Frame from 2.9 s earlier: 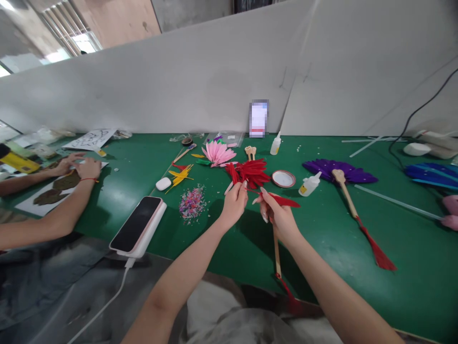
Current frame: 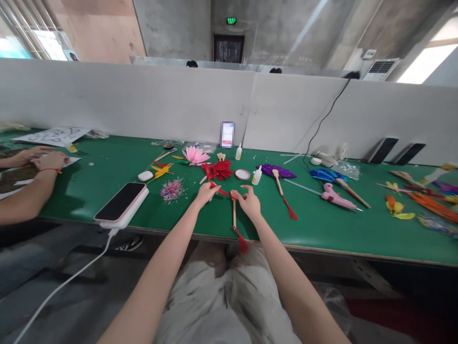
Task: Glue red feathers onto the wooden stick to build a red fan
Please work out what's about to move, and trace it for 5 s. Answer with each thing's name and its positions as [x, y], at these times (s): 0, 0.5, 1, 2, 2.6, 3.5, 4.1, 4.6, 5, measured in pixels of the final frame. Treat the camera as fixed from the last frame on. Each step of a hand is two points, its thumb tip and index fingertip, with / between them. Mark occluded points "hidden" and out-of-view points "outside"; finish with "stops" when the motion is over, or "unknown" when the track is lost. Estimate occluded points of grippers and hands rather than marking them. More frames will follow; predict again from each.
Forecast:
red feather: hidden hidden hidden hidden [210, 172] [194, 170] [193, 168] [245, 183] [242, 184]
left hand: [221, 186]/[217, 192] [220, 187]/[217, 192] [220, 188]/[217, 191] [202, 178]/[199, 176] [209, 180]/[208, 176] [199, 181]/[198, 182] [202, 183]/[201, 183] [235, 198]/[237, 196] [234, 196]/[236, 197]
right hand: [236, 192]/[242, 188] [233, 193]/[242, 187] [233, 194]/[242, 187] [245, 191]/[245, 187] [250, 190]/[251, 188] [248, 190]/[242, 190] [252, 188]/[249, 198] [251, 191]/[249, 202] [245, 194]/[243, 199]

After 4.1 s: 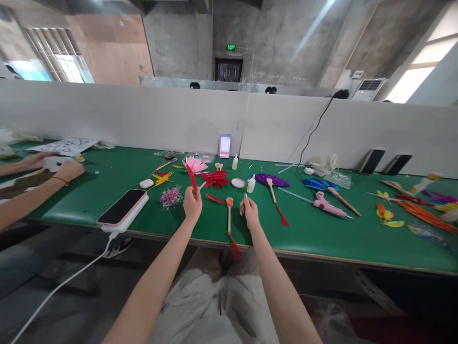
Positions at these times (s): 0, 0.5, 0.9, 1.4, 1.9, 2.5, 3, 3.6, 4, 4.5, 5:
red feather: [191, 176] [239, 191] [236, 191] [234, 192] [243, 197] [248, 202] [250, 208] stops
left hand: [199, 190]/[198, 190] [230, 204]/[231, 202] [228, 203]/[230, 204] [228, 202]/[229, 205] [230, 202]/[230, 209] [232, 206]/[232, 212] unknown
right hand: [245, 195]/[242, 204] [244, 198]/[242, 209] [239, 200]/[237, 205] [237, 202]/[234, 203] [235, 202]/[234, 206] [237, 202]/[236, 212] [239, 201]/[235, 212] [237, 202]/[237, 215] stops

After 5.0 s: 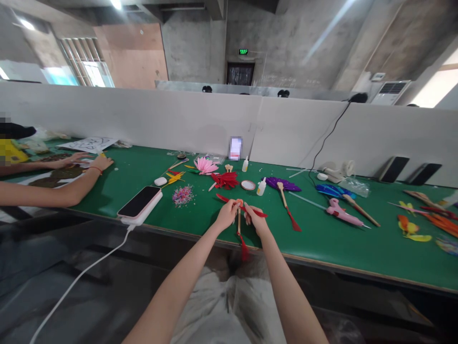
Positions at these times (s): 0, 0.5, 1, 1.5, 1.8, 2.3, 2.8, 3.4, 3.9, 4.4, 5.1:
left hand: [240, 204]/[240, 207] [238, 203]/[239, 207] [242, 205]/[241, 207] [240, 206]/[239, 208] [238, 206]/[238, 208] [241, 206]/[239, 209] [238, 205]/[238, 209] [233, 198]/[236, 206] [237, 202]/[235, 208] [236, 203]/[233, 210] [236, 210]/[233, 214]

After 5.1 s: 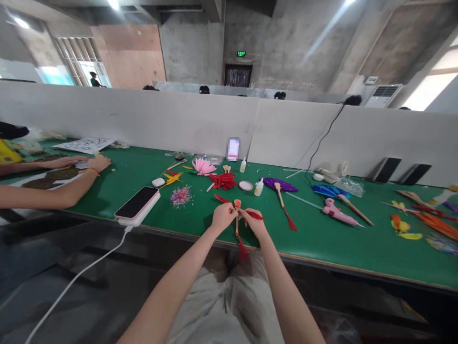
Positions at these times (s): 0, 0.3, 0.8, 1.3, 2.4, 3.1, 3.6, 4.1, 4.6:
left hand: [234, 211]/[231, 215] [228, 203]/[227, 211] [205, 194]/[205, 198] [237, 213]/[238, 207] [234, 208]/[234, 213] stops

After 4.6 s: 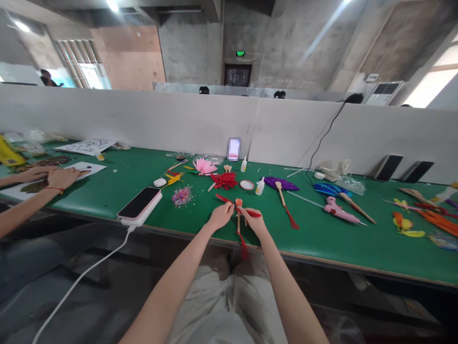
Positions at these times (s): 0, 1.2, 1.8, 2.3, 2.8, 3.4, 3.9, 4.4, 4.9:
left hand: [234, 207]/[233, 212] [232, 203]/[232, 202] [230, 205]/[232, 208] [228, 203]/[230, 210] [233, 204]/[232, 205] [231, 205]/[232, 208] stops

